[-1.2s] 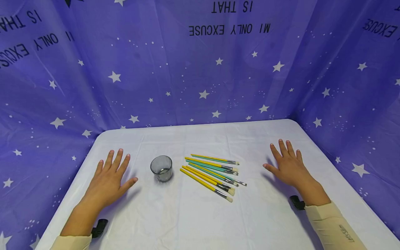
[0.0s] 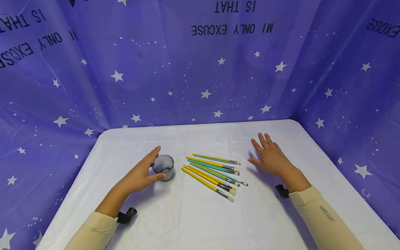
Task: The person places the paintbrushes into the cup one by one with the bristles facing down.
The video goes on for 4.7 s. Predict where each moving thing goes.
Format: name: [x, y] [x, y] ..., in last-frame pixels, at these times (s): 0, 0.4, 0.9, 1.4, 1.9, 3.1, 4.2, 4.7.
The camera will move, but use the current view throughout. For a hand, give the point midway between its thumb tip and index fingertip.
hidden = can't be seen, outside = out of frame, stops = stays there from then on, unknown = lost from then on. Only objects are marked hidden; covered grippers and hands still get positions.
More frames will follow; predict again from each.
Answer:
right hand: [251, 150] [240, 149] [230, 147] [216, 147] [204, 147] [194, 154] stops

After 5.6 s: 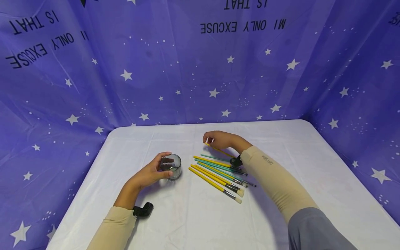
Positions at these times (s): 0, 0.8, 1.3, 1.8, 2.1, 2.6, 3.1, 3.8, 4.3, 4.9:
thin yellow paintbrush: [225, 153] [221, 148] [213, 142] [202, 139] [197, 134] [184, 135] [174, 148] stops
right hand: [207, 144] [205, 130] [204, 121] [200, 115] [198, 109] [189, 110] [177, 125] [177, 130] [187, 135] [195, 147]

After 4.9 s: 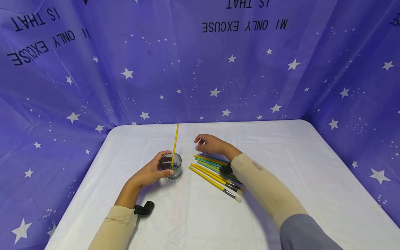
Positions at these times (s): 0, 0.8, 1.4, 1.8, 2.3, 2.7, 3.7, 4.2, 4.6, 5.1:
thin teal paintbrush: [221, 161] [221, 161] [221, 160] [222, 158] [219, 152] [214, 149] [196, 136] [187, 135] [178, 147] [176, 149]
right hand: [195, 147] [201, 155] [203, 156] [203, 150] [199, 140] [196, 134] [199, 111] [194, 112] [184, 124] [180, 129]

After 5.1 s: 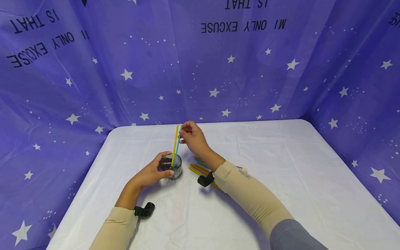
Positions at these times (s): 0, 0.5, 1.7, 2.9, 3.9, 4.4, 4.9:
thick yellow paintbrush: [219, 163] [219, 163] [219, 163] [219, 162] [220, 155] [217, 154] [211, 151]
right hand: [180, 130] [180, 132] [195, 157] [197, 157] [199, 145] [199, 137] [200, 127]

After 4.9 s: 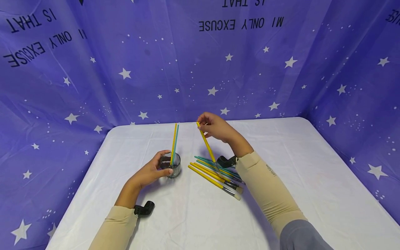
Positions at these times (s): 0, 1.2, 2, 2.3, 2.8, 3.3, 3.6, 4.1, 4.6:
thick yellow paintbrush: [209, 149] [186, 136] [177, 146] stops
right hand: [198, 125] [195, 110] [182, 123] [184, 128] [195, 146] [200, 156] stops

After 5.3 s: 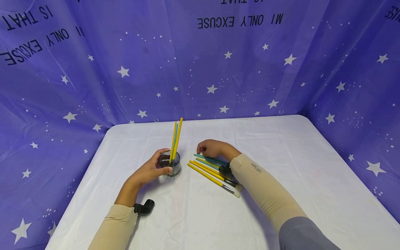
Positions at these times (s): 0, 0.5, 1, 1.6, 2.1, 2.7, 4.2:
teal paintbrush: [219, 162] [219, 162] [219, 162] [219, 162] [220, 160] [219, 153] [192, 134]
right hand: [200, 155] [200, 156] [200, 156] [200, 157] [201, 154] [199, 142] [198, 110]

